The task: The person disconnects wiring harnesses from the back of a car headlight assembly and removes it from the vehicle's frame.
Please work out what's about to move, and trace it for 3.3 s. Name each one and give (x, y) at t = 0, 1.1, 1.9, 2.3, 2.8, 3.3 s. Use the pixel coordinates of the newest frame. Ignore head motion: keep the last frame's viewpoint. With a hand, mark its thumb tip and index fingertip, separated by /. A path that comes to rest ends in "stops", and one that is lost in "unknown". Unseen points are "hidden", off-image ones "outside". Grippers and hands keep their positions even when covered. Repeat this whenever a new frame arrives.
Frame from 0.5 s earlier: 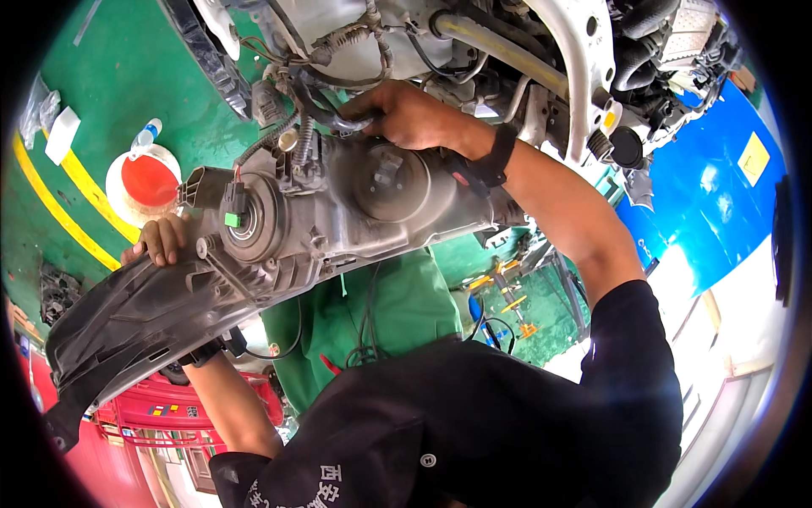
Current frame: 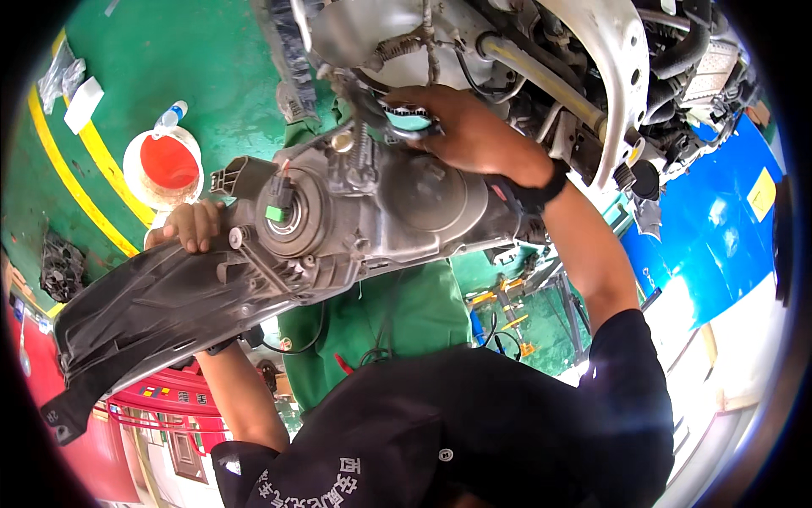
black car headlight assembly: (279, 245) (244, 266) (249, 269) (253, 275) (251, 284) (246, 291)
black wiring harness with connector: (387, 116) (365, 114) (330, 141) (287, 157) hidden hidden
left hand: (168, 220)/(185, 244) (172, 214)/(197, 239) (174, 231)/(207, 241) (179, 239)/(213, 246) (196, 242)/(224, 259) (191, 248)/(221, 265)
right hand: (413, 137)/(395, 99) (354, 130)/(401, 154) (332, 162)/(376, 167) (279, 170)/(297, 156) (303, 190)/(324, 174) (307, 184)/(327, 176)

